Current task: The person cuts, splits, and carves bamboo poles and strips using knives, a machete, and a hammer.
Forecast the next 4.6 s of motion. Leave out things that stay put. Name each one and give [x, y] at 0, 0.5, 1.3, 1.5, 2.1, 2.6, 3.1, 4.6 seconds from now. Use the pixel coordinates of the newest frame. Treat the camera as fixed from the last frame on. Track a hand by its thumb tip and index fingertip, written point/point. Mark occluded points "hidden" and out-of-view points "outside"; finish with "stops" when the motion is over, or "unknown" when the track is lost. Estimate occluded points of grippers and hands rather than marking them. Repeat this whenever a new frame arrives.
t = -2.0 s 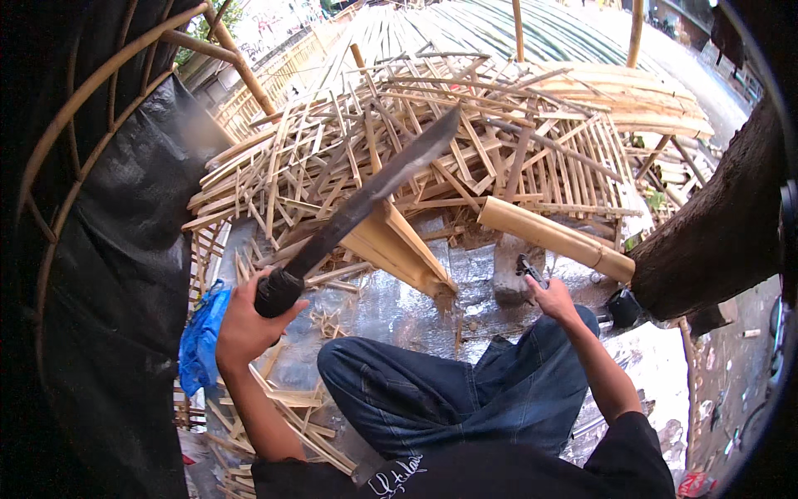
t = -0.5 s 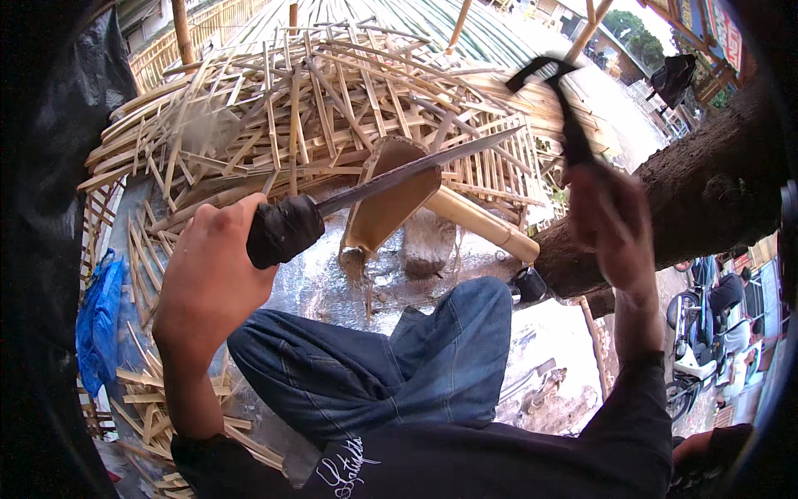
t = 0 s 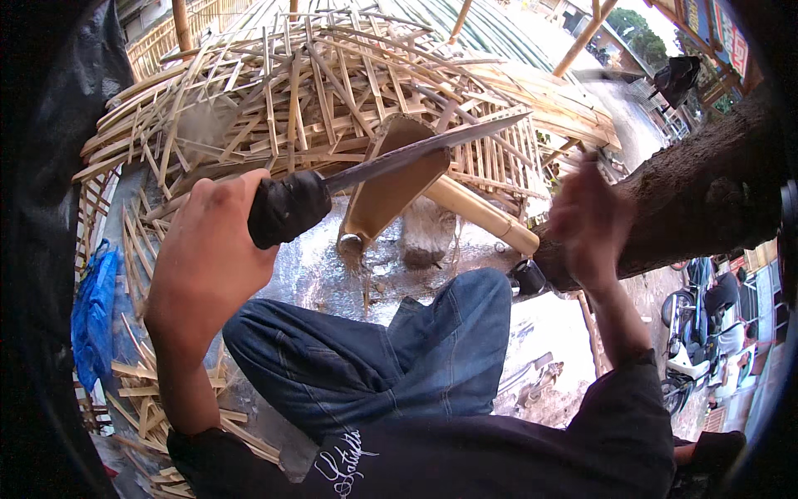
machete with black handle: [378, 166] [375, 158] [398, 174] [391, 170] [401, 184] [400, 182] [388, 175] [360, 159]
black claw hammer: [591, 150] [616, 126] [685, 147] [629, 144] [563, 177] [564, 181] [704, 146] [482, 235]
split half bamboo pole: [389, 187] [379, 181] [398, 189] [394, 186] [405, 194] [406, 194] [394, 188] [374, 176]
left hand: [269, 244]/[264, 188] [263, 234]/[258, 174] [282, 244]/[281, 178] [278, 244]/[276, 181] [280, 239]/[286, 181] [278, 244]/[285, 174] [273, 246]/[275, 182] [261, 221]/[254, 175]
right hand: [575, 170]/[559, 176] [603, 168]/[580, 168] [614, 193]/[592, 206] [624, 180]/[590, 195] [549, 216]/[552, 224] [687, 199]/[654, 197] [685, 172]/[641, 186] [479, 250]/[490, 268]

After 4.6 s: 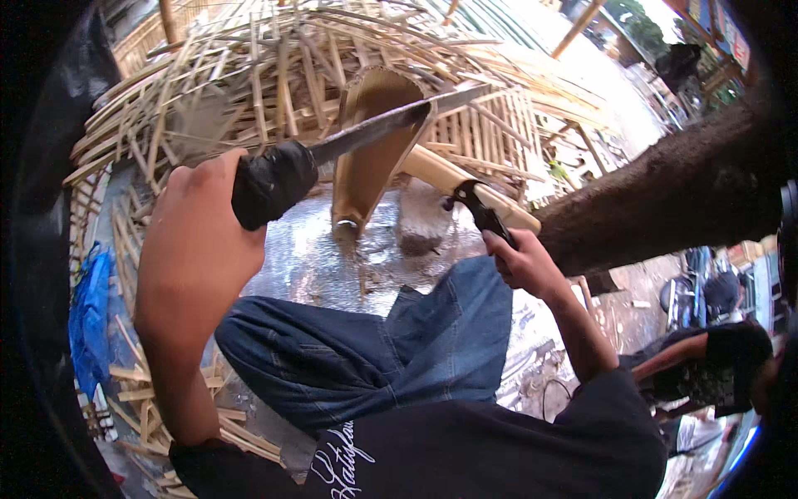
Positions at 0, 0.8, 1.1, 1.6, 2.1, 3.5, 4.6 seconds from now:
machete with black handle: [355, 137] [476, 191] [513, 216] [514, 177] [442, 107] [374, 146] [371, 154]
black claw hammer: [486, 218] [434, 217] [440, 224] stops
split half bamboo pole: [372, 156] [443, 169] [451, 199] [430, 186] [376, 141] [346, 134] [350, 154]
left hand: [244, 213]/[235, 161] [514, 318]/[470, 280] [540, 331]/[510, 290] [547, 302]/[542, 294] [521, 212]/[513, 219] [405, 234]/[400, 228] [387, 221]/[385, 216]
right hand: [487, 236]/[498, 255] [488, 219]/[450, 236] [519, 300]/[495, 300] [511, 246]/[515, 255] [450, 168]/[459, 181] [358, 181]/[367, 196] [361, 195]/[373, 203]

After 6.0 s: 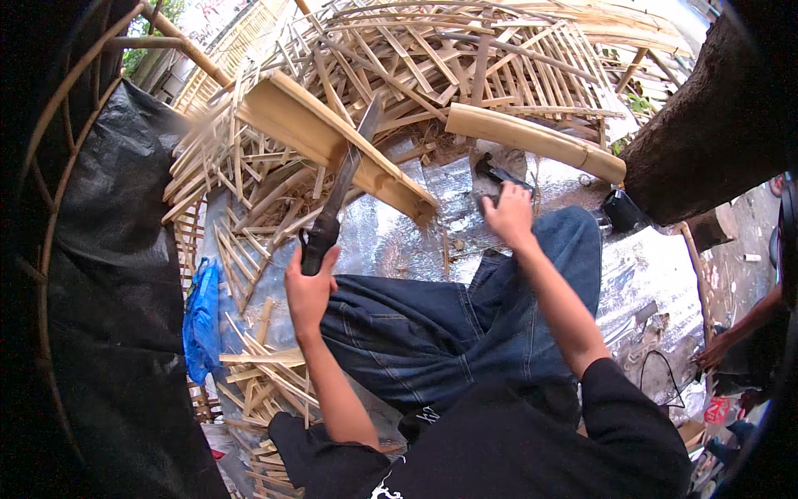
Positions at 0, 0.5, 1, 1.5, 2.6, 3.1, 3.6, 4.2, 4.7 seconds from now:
machete with black handle: [342, 185] [351, 183] [379, 175] [380, 173] [389, 178] [384, 180] [379, 181] stops
black claw hammer: [503, 177] [502, 173] [515, 165] [425, 151] [473, 94] [417, 154] [416, 154] [488, 80] [409, 168]
split half bamboo pole: [343, 150] [357, 149] [370, 132] [383, 125] [399, 120] [396, 120] [382, 127] stops
left hand: [337, 249]/[325, 254] [318, 252]/[302, 246] [353, 249]/[332, 236] [337, 237]/[327, 213] [333, 239]/[328, 214] stops
right hand: [489, 198]/[506, 183] [502, 184]/[511, 175] [509, 180]/[512, 193] [453, 168]/[467, 177] [512, 103]/[499, 125] [457, 146]/[468, 152] [461, 164]/[471, 175] [515, 75]/[493, 99] [443, 172]/[455, 181]

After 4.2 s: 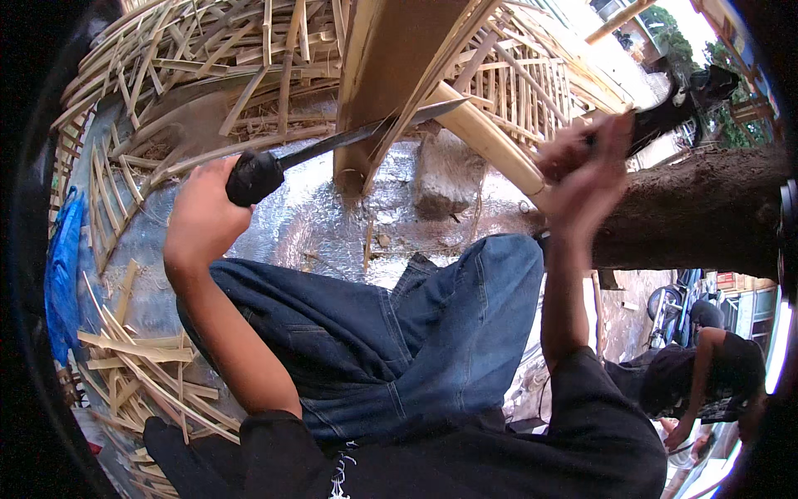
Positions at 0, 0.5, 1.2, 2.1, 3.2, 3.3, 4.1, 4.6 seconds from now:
machete with black handle: [339, 141] [334, 139] [324, 135] [320, 125] [341, 110] [336, 113] [335, 121] [343, 119]
black claw hammer: [642, 125] [449, 145] [631, 115] [435, 122] [472, 102] [491, 81] [512, 79] [591, 81]
split half bamboo pole: [387, 75] [380, 76] [359, 77] [340, 72] [357, 57] [350, 61] [361, 78] [375, 80]
left hand: [243, 201]/[242, 162] [242, 201]/[241, 161] [226, 208]/[224, 169] [230, 191]/[225, 165] [276, 172]/[259, 154] [265, 178]/[251, 158] [263, 180]/[247, 157] [272, 176]/[256, 146]
right hand: [618, 120]/[573, 120] [435, 159]/[441, 175] [560, 110]/[527, 114] [439, 135]/[442, 151] [449, 117]/[447, 132] [484, 96]/[473, 122] [503, 90]/[494, 121] [567, 79]/[528, 106]

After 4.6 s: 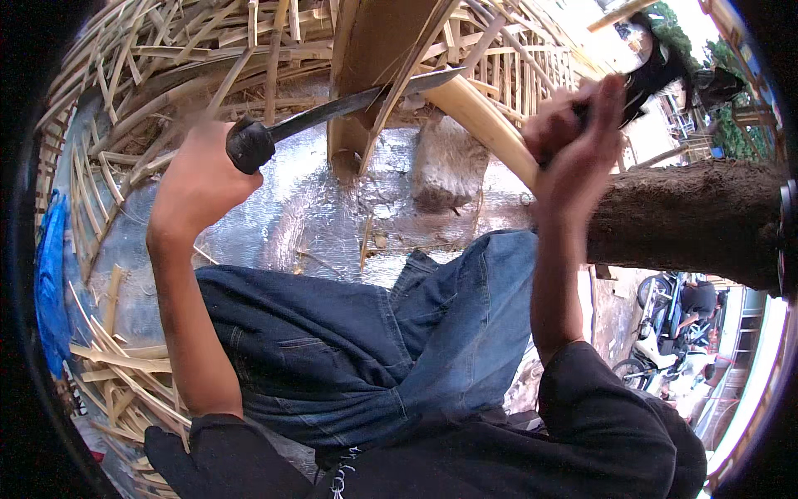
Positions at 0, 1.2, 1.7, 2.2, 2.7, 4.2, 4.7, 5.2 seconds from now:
machete with black handle: [337, 107] [320, 114] [313, 108] [323, 116] [334, 114] [347, 114] [362, 111] [349, 105]
black claw hammer: [633, 90] [468, 107] [433, 147] [521, 88] [609, 91] [539, 52] [561, 115] [464, 135]
split half bamboo pole: [374, 62] [355, 73] [340, 71] [360, 77] [368, 82] [385, 79] [412, 58] [353, 28]
left hand: [255, 178]/[236, 141] [243, 180]/[222, 145] [231, 175]/[212, 142] [238, 180]/[221, 140] [258, 180]/[242, 144] [265, 171]/[252, 145] [272, 167]/[260, 130] [264, 168]/[248, 142]
right hand: [607, 83]/[559, 107] [462, 108]/[464, 128] [428, 156]/[448, 178] [508, 111]/[493, 128] [533, 93]/[507, 97] [516, 82]/[506, 86] [496, 113]/[492, 123] [457, 146]/[455, 152]

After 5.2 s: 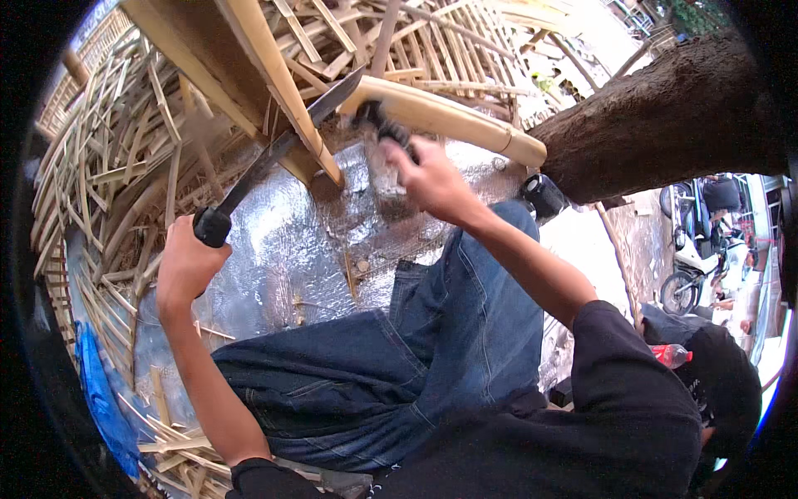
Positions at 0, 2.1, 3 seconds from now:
machete with black handle: [274, 152] [274, 150] [190, 255]
black claw hammer: [393, 132] [384, 163] [421, 179]
split half bamboo pole: [243, 81] [248, 79] [144, 256]
left hand: [223, 246]/[203, 227] [226, 239]/[212, 226] [158, 327]/[136, 305]
right hand: [387, 148]/[393, 152] [384, 172]/[401, 181] [414, 191]/[420, 209]

